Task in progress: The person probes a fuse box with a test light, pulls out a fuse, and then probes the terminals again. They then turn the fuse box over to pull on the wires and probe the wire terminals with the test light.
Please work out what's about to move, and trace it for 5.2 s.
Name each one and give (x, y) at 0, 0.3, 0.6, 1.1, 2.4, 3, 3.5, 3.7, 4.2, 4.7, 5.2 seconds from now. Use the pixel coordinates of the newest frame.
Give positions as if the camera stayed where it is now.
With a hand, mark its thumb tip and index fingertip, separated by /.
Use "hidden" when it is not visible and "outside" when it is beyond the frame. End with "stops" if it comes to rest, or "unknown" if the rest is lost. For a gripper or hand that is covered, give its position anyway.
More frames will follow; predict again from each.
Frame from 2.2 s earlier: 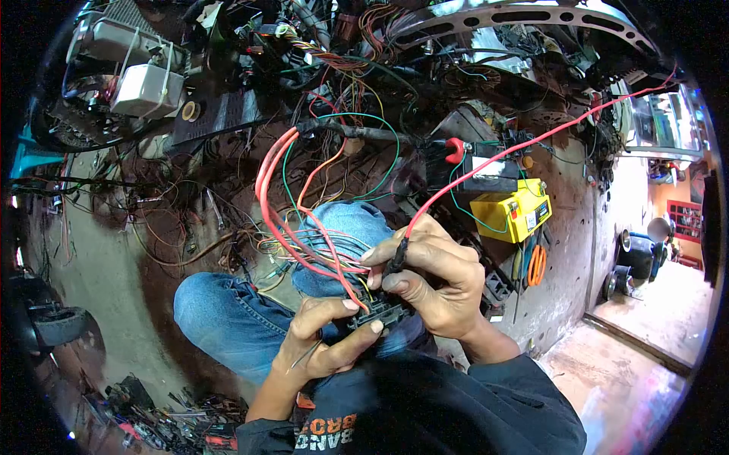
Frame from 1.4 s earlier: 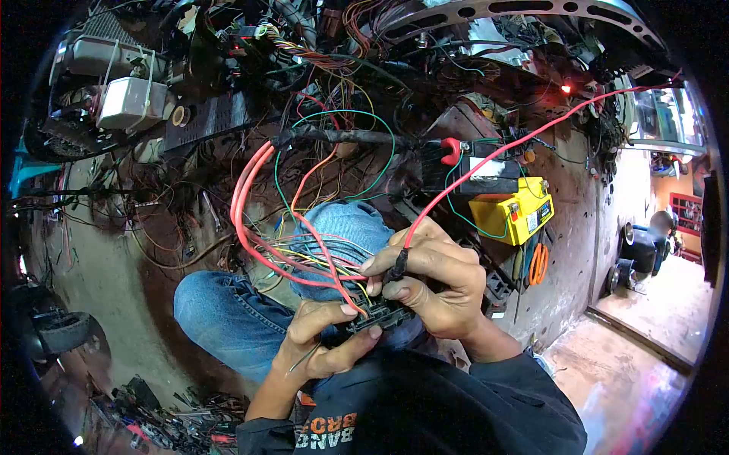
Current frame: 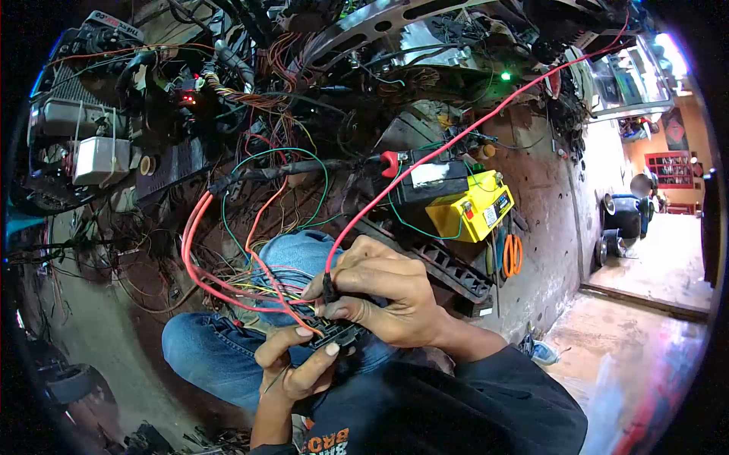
test light probe with red lead: (328, 289) (327, 290) (368, 279) (362, 280) (347, 288) stops
right hand: (329, 319)/(325, 285) (329, 318)/(323, 286) (344, 307)/(341, 287) (339, 308)/(338, 291) (332, 319)/(330, 296) (332, 315)/(334, 296) (330, 317)/(333, 297) (330, 320)/(336, 297) (331, 316)/(335, 291) (334, 316)/(333, 293) (335, 319)/(337, 297)

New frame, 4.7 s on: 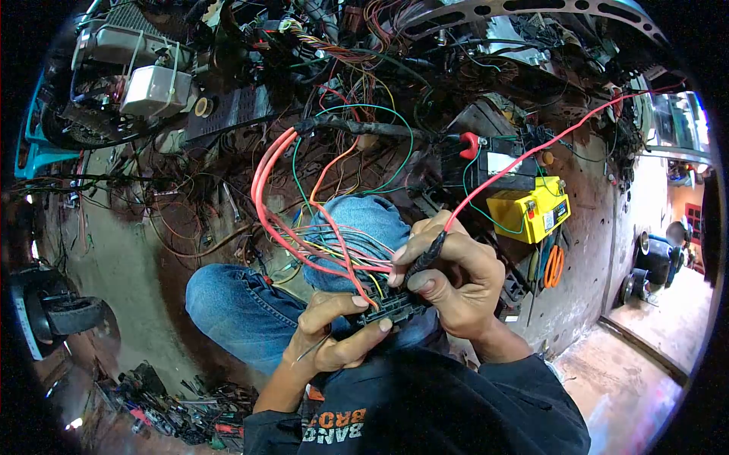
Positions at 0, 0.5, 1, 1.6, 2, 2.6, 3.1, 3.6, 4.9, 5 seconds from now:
black fuse box with wires: (392, 308) (391, 309) (387, 307) (383, 311) (386, 312) (390, 310) (388, 312) (387, 318) (380, 318) (380, 317)
test light probe with red lead: (426, 256) (424, 260) (426, 254) (425, 259) (433, 265) (423, 261) (450, 264) (409, 269) (398, 291) (397, 290)
thin metal pin: (310, 349) (310, 349) (311, 345) (264, 340) (221, 356) (236, 337) (311, 321) (312, 323) (309, 316) (308, 315)
left hand: (377, 329)/(390, 328) (375, 326)/(389, 327) (382, 321)/(390, 322) (307, 338)/(260, 323) (296, 343)/(258, 313) (352, 355)/(316, 315) (388, 339)/(358, 302) (390, 337)/(361, 293) (386, 331)/(357, 289) (386, 331)/(357, 289)
right hand: (401, 287)/(404, 263) (400, 291)/(406, 267) (394, 284)/(412, 253) (388, 281)/(410, 250) (393, 288)/(414, 252) (392, 287)/(408, 258) (410, 296)/(421, 258) (387, 300)/(401, 277) stops

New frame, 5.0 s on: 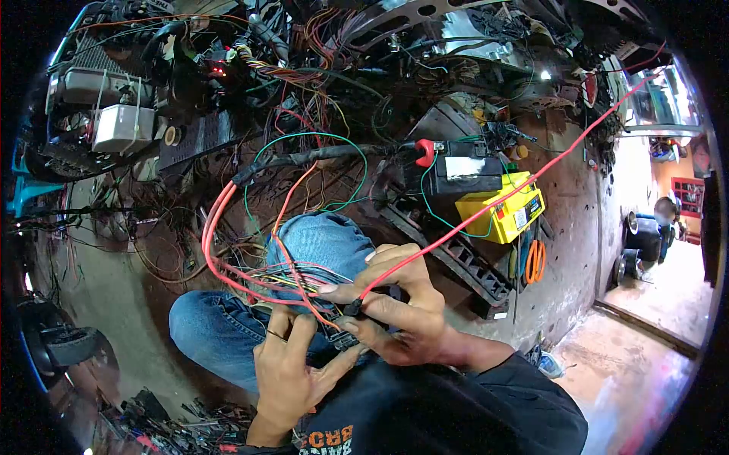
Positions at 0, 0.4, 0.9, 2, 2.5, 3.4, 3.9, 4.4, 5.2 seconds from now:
test light probe with red lead: (353, 308) (386, 294) (402, 281) (354, 294) (348, 302) (357, 329) (374, 326) (393, 288) (363, 300)
right hand: (346, 318)/(349, 299) (357, 322)/(352, 278) (366, 310)/(365, 275) (345, 319)/(351, 295) (347, 317)/(346, 302) (347, 327)/(328, 308) (351, 324)/(341, 303) (358, 308)/(376, 273) (352, 311)/(353, 286)

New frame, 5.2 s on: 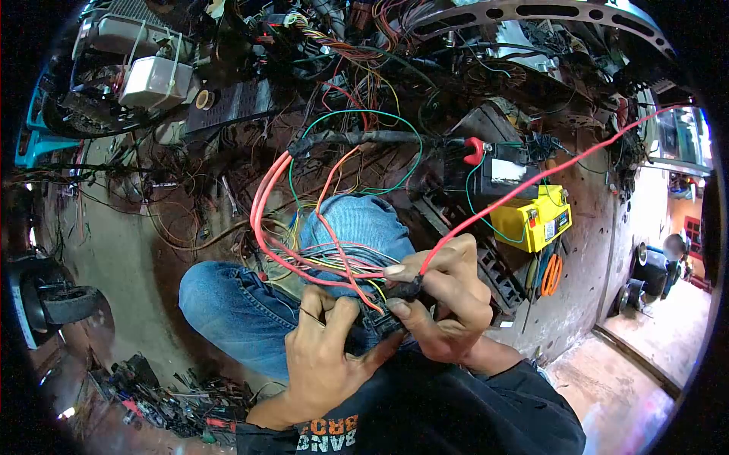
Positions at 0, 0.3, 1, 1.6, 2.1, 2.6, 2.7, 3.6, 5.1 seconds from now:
black fuse box with wires: (385, 318) (381, 318) (384, 315) (385, 315) (382, 314) (384, 317) (390, 314) (414, 310) (414, 310)
test light probe with red lead: (406, 290) (395, 282) (408, 280) (412, 282) (405, 279) (409, 285) (408, 290) (423, 353) (419, 355)
thin metal pin: (312, 316) (310, 315) (311, 314) (319, 313) (319, 312) (314, 313) (313, 315) (223, 375) hidden
left hand: (394, 334)/(365, 301) (393, 334)/(364, 302) (394, 332)/(367, 301) (396, 334)/(360, 305) (398, 334)/(358, 308) (398, 332)/(362, 306) (393, 333)/(366, 303) (307, 395)/(245, 382) (279, 327)/(278, 291)
right hand: (391, 300)/(400, 275) (384, 299)/(388, 273) (393, 297)/(397, 273) (384, 301)/(392, 281) (382, 300)/(383, 278) (388, 308)/(399, 280) (385, 327)/(394, 277) (388, 345)/(401, 334) (403, 329)/(396, 338)

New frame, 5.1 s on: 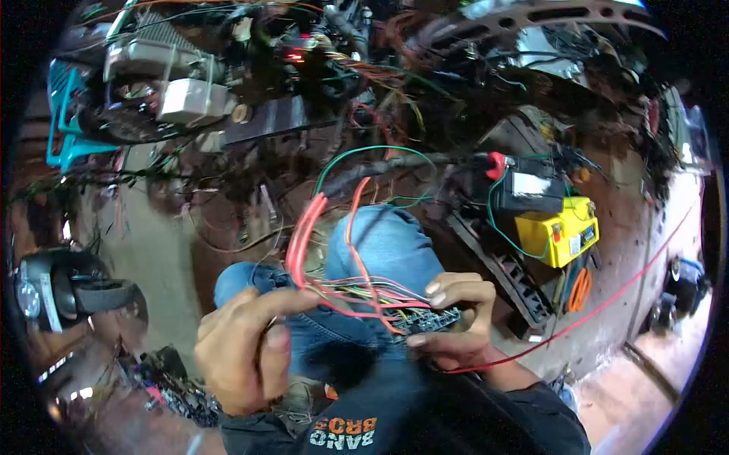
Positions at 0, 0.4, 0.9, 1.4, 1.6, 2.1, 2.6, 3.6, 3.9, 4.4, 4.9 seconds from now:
test light probe with red lead: (427, 363) (431, 357) (432, 370) (426, 378) (425, 379) (424, 378) (423, 376) (420, 373) stops
left hand: (290, 322)/(294, 293) (262, 309)/(268, 277) (319, 362)/(298, 351) (374, 345)/(403, 320) (383, 344)/(399, 310) (380, 336)/(401, 311) (390, 343)/(411, 313) (390, 344)/(412, 313) (389, 344)/(412, 313) (390, 342)/(407, 310) (391, 344)/(412, 311)
right hand: (416, 337)/(405, 345) (408, 336)/(401, 340) (400, 348)/(412, 346) (394, 354)/(431, 333) (397, 358)/(425, 341) (397, 357)/(418, 345) (400, 355)/(419, 345) (401, 352)/(410, 359) (402, 349)/(409, 357) stops

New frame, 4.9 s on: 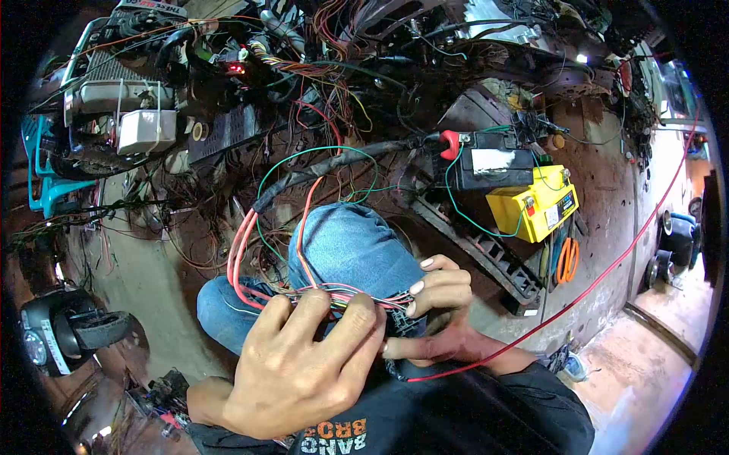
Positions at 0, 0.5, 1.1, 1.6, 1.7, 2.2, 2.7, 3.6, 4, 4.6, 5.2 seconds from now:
black fuse box with wires: (402, 318) (402, 318) (393, 313) (372, 322) (371, 321) (353, 325) (345, 329) (348, 315) (288, 296) (271, 292) (265, 283)
test light probe with red lead: (394, 370) (394, 369) (396, 354) (369, 309) (368, 307) (374, 301) (346, 282) (442, 279) (410, 302) (388, 297) (392, 267)
thin metal pin: hidden hidden (300, 351) (234, 350) (273, 350) (295, 333) (293, 326) (289, 315) (244, 281) (232, 280) (230, 269)
left hand: (356, 347)/(371, 312) (355, 345)/(370, 312) (289, 358)/(259, 351) (242, 355)/(255, 347) (288, 357)/(296, 346) (316, 342)/(309, 332) (376, 333)/(338, 324) (371, 352)/(302, 302) (288, 354)/(269, 275) (252, 349)/(260, 277) (237, 337)/(259, 268)
right hand: (379, 346)/(377, 357) (377, 343)/(376, 357) (372, 345)/(365, 338) (359, 344)/(357, 302) (360, 344)/(355, 299) (358, 331)/(362, 284) (335, 310)/(347, 288) (447, 297)/(450, 253) (411, 322)/(419, 272) (383, 319)/(385, 277) (381, 289)/(383, 262)

